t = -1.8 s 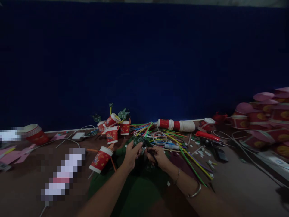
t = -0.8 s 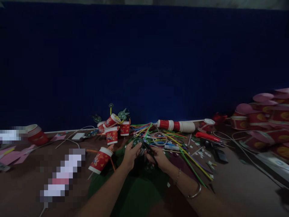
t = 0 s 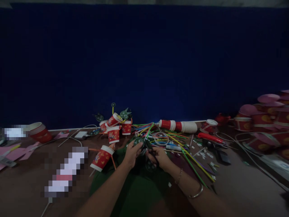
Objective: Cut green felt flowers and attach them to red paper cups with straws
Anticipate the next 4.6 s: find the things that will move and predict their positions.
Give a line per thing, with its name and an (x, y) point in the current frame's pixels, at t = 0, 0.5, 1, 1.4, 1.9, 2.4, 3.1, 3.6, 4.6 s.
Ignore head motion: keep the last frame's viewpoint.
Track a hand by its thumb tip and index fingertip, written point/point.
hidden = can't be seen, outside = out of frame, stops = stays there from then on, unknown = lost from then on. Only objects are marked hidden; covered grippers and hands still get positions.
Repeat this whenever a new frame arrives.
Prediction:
black-handled scissors: (150, 151) (157, 149) (158, 147) (163, 145) (158, 145) (160, 142) (148, 154) stops
round green felt flower: (140, 143) (144, 145) (147, 148) (141, 150) hidden hidden hidden hidden hidden
green felt piece with flower pattern: hidden hidden hidden (160, 150) (149, 146) (149, 144) (144, 143) stops
left hand: (143, 142)/(139, 146) (149, 147)/(147, 147) (151, 153)/(152, 152) (152, 167)/(155, 158) (147, 147)/(145, 143) (150, 147)/(149, 146) (143, 142)/(143, 142) (145, 143)/(146, 142) (146, 142)/(145, 142)
right hand: (145, 156)/(147, 156) (152, 146)/(152, 145) (151, 145)/(153, 146) (164, 150)/(166, 152) (152, 149)/(152, 142) (153, 144)/(155, 138) (145, 158)/(146, 153) (146, 155)/(146, 152) (147, 154)/(147, 152)

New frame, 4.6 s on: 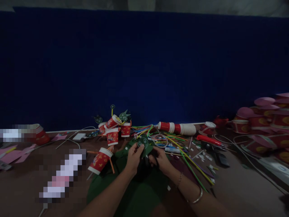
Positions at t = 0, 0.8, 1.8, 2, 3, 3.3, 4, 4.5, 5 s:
black-handled scissors: (149, 156) (149, 156) (150, 156) (151, 155) (154, 152) (155, 153) (156, 153) (157, 152) (155, 149)
green felt piece with flower pattern: (144, 145) (144, 145) (144, 145) (144, 145) (145, 147) (145, 147) (146, 148) (147, 149) (149, 155)
left hand: (145, 145)/(144, 144) (144, 144)/(143, 147) (141, 143)/(138, 151) (141, 143)/(138, 151) (143, 144)/(140, 150) (144, 145)/(142, 149) (145, 147)/(143, 151) (146, 148)/(142, 153) (149, 150)/(147, 155)
right hand: (147, 157)/(147, 155) (147, 157)/(149, 156) (147, 158)/(151, 157) (148, 157)/(151, 157) (151, 156)/(152, 156) (151, 155)/(152, 155) (154, 156)/(154, 156) (156, 158)/(155, 158) (153, 151)/(154, 151)

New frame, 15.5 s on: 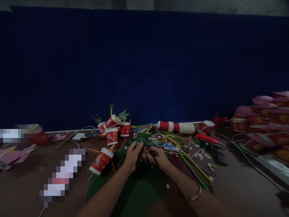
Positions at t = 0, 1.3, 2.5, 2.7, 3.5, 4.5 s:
right hand: (144, 156)/(147, 157) (145, 156)/(147, 155) (145, 155)/(146, 145) (145, 154)/(146, 146) (145, 154)/(146, 146) (146, 156)/(146, 151)

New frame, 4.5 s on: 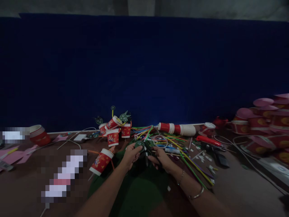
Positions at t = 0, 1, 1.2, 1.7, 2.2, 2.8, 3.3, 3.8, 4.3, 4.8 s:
black-handled scissors: (148, 155) (148, 155) (149, 155) (156, 152) (148, 155) (149, 155) (156, 152) (156, 152) (148, 155) (148, 155)
green felt piece with flower pattern: (141, 145) (141, 146) (141, 146) (148, 147) (143, 147) (144, 146) (148, 147) (148, 145) (145, 144) (145, 143)
left hand: (143, 146)/(140, 149) (143, 147)/(140, 148) (143, 146)/(140, 149) (150, 152)/(149, 152) (144, 146)/(143, 150) (144, 146)/(143, 150) (151, 153)/(149, 152) (148, 149)/(145, 152) (145, 145)/(141, 148) (146, 146)/(143, 149)
right hand: (147, 158)/(147, 152) (147, 158)/(147, 154) (147, 158)/(148, 154) (149, 152)/(152, 153) (147, 157)/(149, 157) (146, 159)/(150, 159) (151, 150)/(152, 152) (150, 150)/(152, 153) (147, 156)/(148, 155) (146, 156)/(148, 156)

